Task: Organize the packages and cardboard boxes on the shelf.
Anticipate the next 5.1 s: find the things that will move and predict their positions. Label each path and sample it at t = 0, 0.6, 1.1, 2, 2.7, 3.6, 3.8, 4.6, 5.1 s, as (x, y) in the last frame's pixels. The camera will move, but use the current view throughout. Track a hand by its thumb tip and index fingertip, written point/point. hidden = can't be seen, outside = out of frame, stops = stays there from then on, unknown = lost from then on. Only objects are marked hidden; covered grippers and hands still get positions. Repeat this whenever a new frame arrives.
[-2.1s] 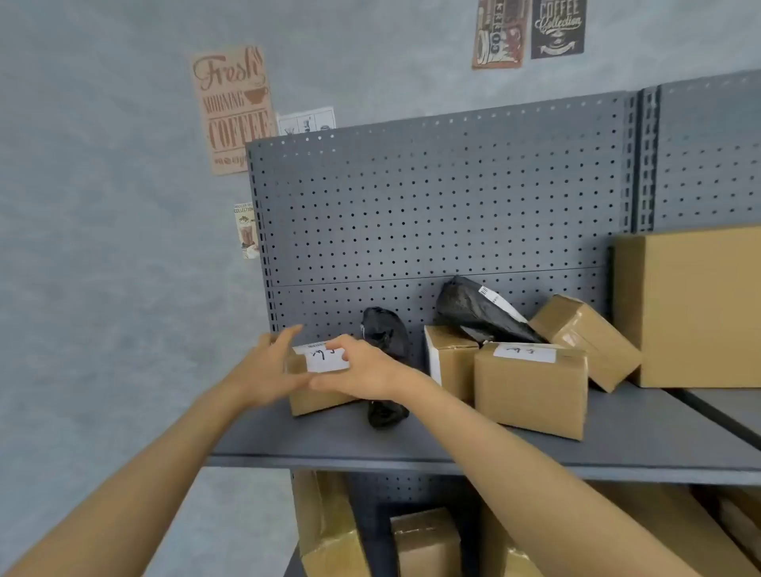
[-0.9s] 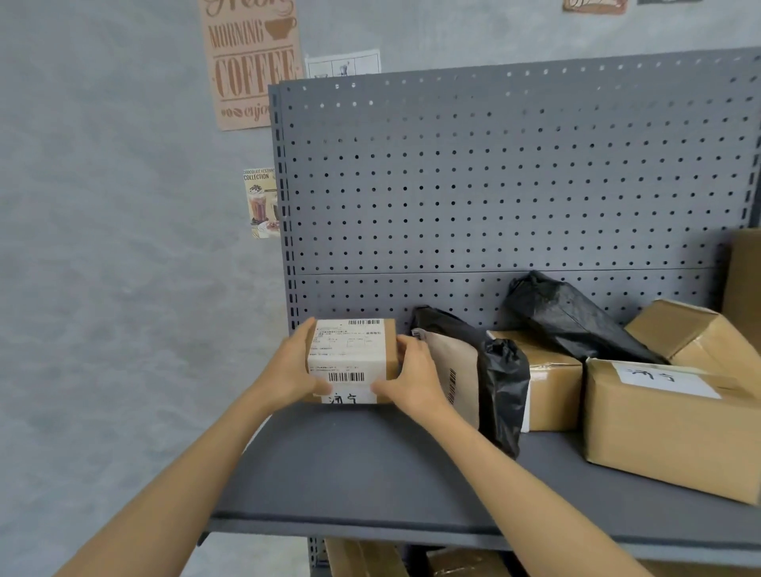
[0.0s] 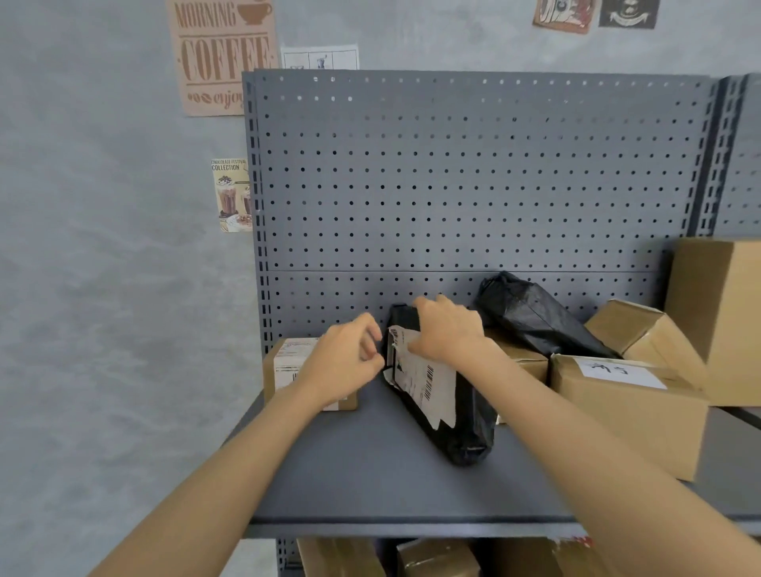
black mailer bag with large white label: (438, 387) (420, 350) (399, 391) (409, 409) stops
medium cardboard box with shipping label and handwritten note: (630, 410) (630, 410) (630, 410) (630, 410) (617, 414) (661, 323) (646, 305) (585, 368) (559, 407)
left hand: (379, 353)/(381, 336) (402, 350)/(375, 314) (375, 385)/(361, 330) (393, 395)/(388, 353) (556, 375)/(527, 329) (613, 330)/(579, 284) (622, 336)/(597, 281) (545, 397)/(527, 331) (503, 401)/(510, 345)
right hand: (411, 335)/(418, 304) (436, 331)/(453, 307) (415, 377)/(425, 359) (419, 382)/(443, 355) (566, 341)/(578, 337) (676, 317)/(747, 269) (649, 326)/(730, 269) (602, 423)/(656, 340) (580, 457)/(642, 387)

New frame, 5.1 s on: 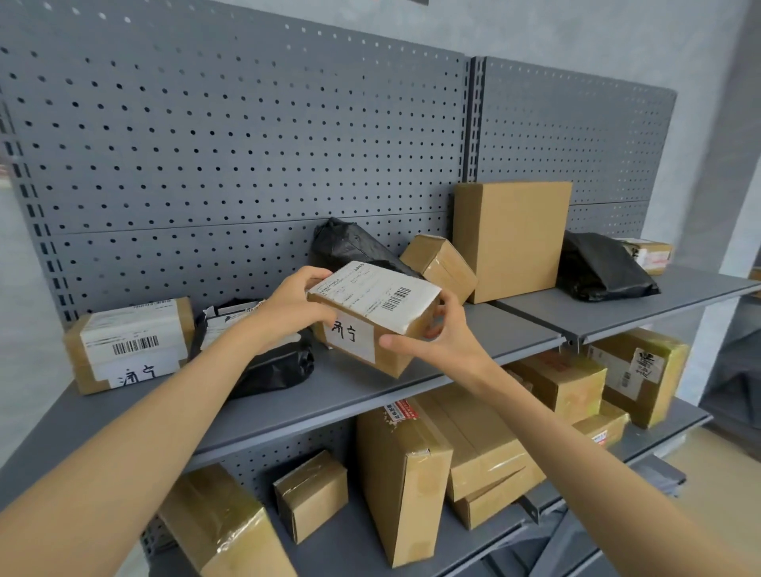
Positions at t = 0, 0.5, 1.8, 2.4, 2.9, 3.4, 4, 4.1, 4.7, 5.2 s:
medium cardboard box with shipping label and handwritten note: (375, 316) (363, 352) (369, 342) stops
small cardboard box with white label covering one face: (341, 305) (341, 305) (323, 285) (327, 255) (298, 254) (281, 241) (294, 222) (299, 235) (300, 260) (297, 264)
black mailer bag with torn label: (354, 250) (354, 250) (354, 250) (354, 250) (354, 250) (354, 250) (354, 250) (354, 250) (354, 250) (375, 279)
left hand: (333, 321)/(336, 276) (320, 336)/(326, 299) (309, 302)/(300, 280) (326, 275)/(301, 253) (298, 275)/(269, 236) (282, 273)/(247, 224) (301, 263)/(258, 208) (305, 258)/(266, 212) (289, 246)/(272, 246) (287, 249)/(268, 250)
right hand: (382, 342)/(421, 287) (365, 370)/(389, 322) (313, 298)/(333, 274) (340, 240)/(348, 240) (315, 248)/(319, 245) (294, 273)/(303, 232) (310, 268)/(321, 220) (314, 270)/(324, 233) (338, 280)/(337, 251) (375, 322)/(366, 285)

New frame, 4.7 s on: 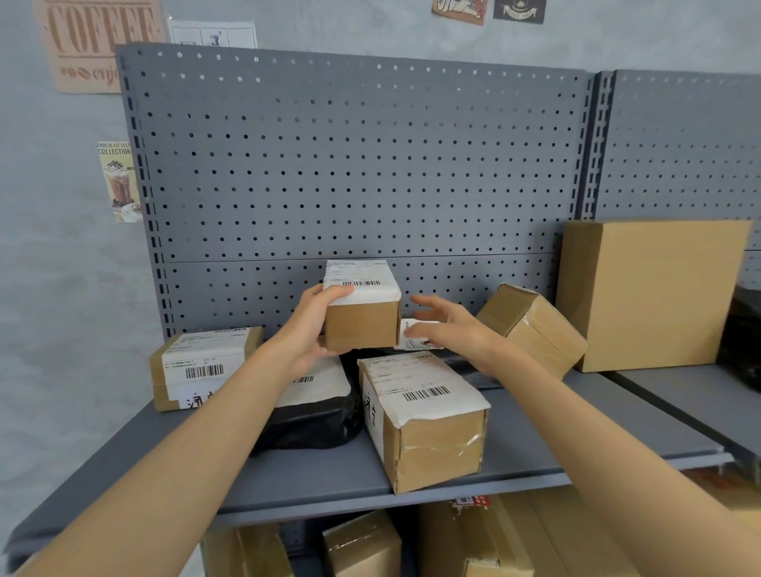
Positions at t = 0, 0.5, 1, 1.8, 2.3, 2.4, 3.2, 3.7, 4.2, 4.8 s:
small cardboard box with white label covering one face: (361, 305) (358, 308) (385, 311) (393, 339) (385, 338) stops
black mailer bag with torn label: (426, 340) (437, 339) (462, 341) (501, 346) (520, 353) (556, 360) (541, 364) (583, 353) (545, 343) (495, 377)
left hand: (351, 288)/(338, 286) (349, 291)/(335, 288) (378, 294)/(364, 293) (386, 322)/(364, 307) (533, 289)/(495, 261) (550, 316)/(498, 288) (548, 353)/(457, 335) (551, 358)/(497, 296) (518, 350)/(478, 287) (468, 362)/(434, 306)
right hand: (402, 330)/(407, 295) (445, 380)/(440, 333) (464, 374)/(472, 329) (511, 373)/(520, 328) (525, 362)/(520, 315) (528, 347)/(527, 314) (527, 328)/(537, 350) (586, 362)/(562, 323) (555, 374)/(542, 313) (513, 376)/(506, 332)

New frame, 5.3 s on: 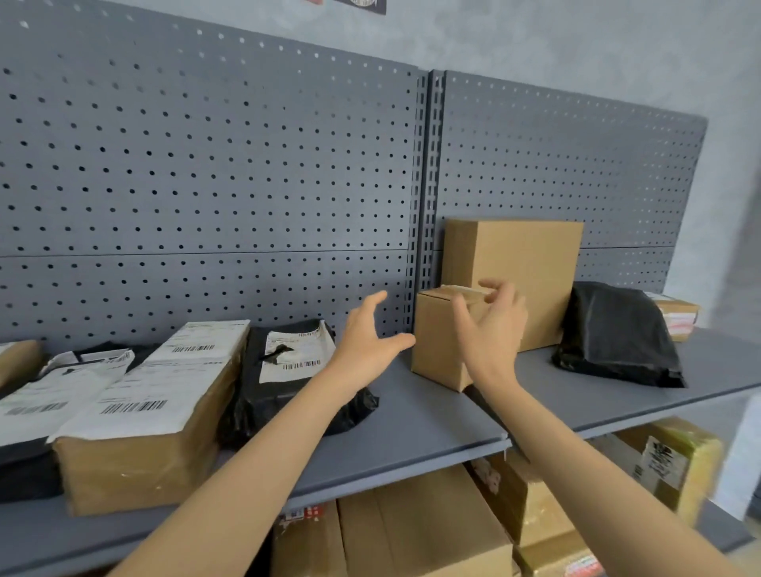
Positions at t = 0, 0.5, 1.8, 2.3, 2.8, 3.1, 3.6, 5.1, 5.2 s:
small taped cardboard box with shipping label: (449, 337) (452, 337) (431, 301) (395, 331) (382, 347) (377, 342) stops
large flat cardboard box: (517, 283) (517, 283) (517, 283) (517, 283) (517, 283) (517, 283) (522, 288) (578, 280) (584, 278)
left hand: (413, 332)/(388, 286) (484, 327)/(459, 283) (424, 362)/(396, 283) (398, 343)/(368, 326) (390, 333)/(339, 314) (450, 290)/(407, 265) (488, 280)/(450, 276) (525, 300)/(493, 300) (526, 298)/(496, 295)
right hand: (460, 292)/(481, 280) (466, 367)/(463, 353) (473, 308)/(470, 270) (423, 318)/(415, 305) (409, 324)/(399, 318) (463, 253)/(459, 229) (481, 255)/(489, 202) (714, 272)/(699, 230) (719, 271)/(707, 231)

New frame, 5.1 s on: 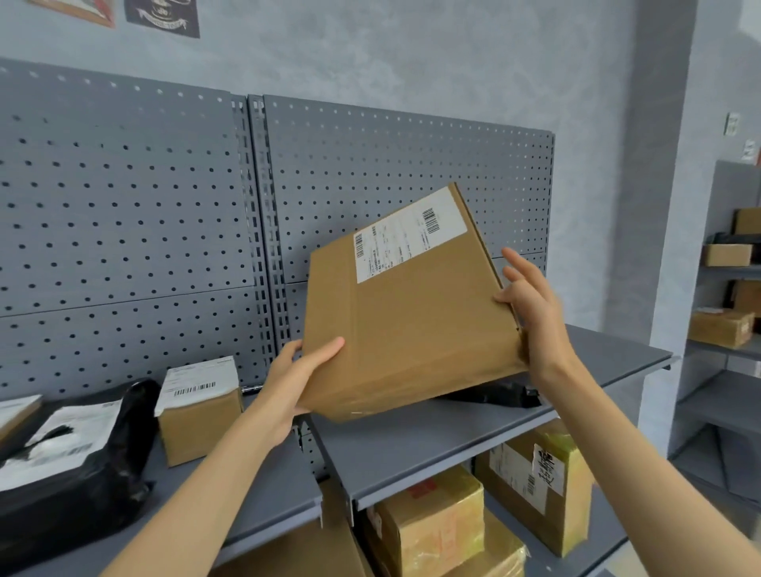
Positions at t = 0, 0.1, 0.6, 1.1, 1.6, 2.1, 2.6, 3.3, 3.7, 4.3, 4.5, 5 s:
large flat cardboard box: (410, 306) (411, 303) (400, 291) (385, 292) (351, 362) (333, 395) stops
black mailer bag with creased label: (499, 394) (499, 394) (499, 394) (499, 394) (499, 394) (499, 394) (494, 356) (558, 326) (565, 308) (561, 302) (580, 305) (609, 337)
left hand: (340, 338)/(325, 337) (335, 337)/(323, 332) (397, 285)/(303, 287) (299, 313)/(261, 280) (297, 357)/(272, 345) (274, 394)/(259, 374) (400, 340)/(361, 294) (547, 355)/(492, 311) (506, 343)/(479, 310) (493, 328)/(464, 312) (507, 309)/(434, 276) (547, 325)/(527, 318)
right hand: (495, 294)/(492, 248) (500, 293)/(496, 250) (411, 305)/(497, 299) (505, 253)/(521, 255) (433, 335)/(422, 345) (415, 352)/(402, 365) (477, 319)/(476, 314) (515, 329)/(497, 330) (516, 306)/(500, 292) (530, 319)/(522, 303) (546, 299)/(546, 279) (553, 292)/(548, 263)

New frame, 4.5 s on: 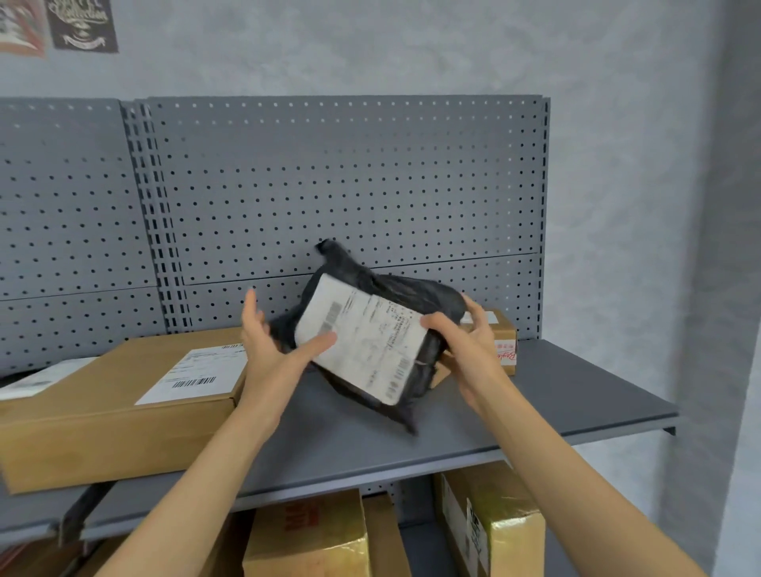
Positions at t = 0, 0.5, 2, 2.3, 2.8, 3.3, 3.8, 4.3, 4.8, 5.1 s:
black mailer bag with creased label: (369, 334) (371, 388) (326, 387) (319, 390) stops
small cardboard box with shipping label and handwriting: (440, 374) (440, 374) (440, 374) (366, 331) (405, 317) (444, 318) stops
small cardboard box with red-printed tape: (498, 340) (498, 340) (498, 340) (498, 340) (498, 340) (498, 340) (498, 340) (489, 335) (490, 304) (495, 305)
left hand: (334, 329)/(256, 285) (376, 355)/(367, 342) (308, 381)/(320, 376) (376, 331)/(363, 307) (383, 319)/(385, 327) (378, 337)/(373, 327) (398, 311)/(380, 291) (475, 315)/(473, 311) (450, 300)/(459, 297) (470, 303)/(459, 283)
right hand: (419, 319)/(444, 291) (399, 310)/(418, 271) (373, 364)/(368, 369) (421, 342)/(431, 346) (419, 352)/(429, 330) (432, 357)/(436, 320) (446, 315)/(442, 302) (500, 318)/(484, 337) (493, 299)/(509, 295) (531, 303)/(498, 304)

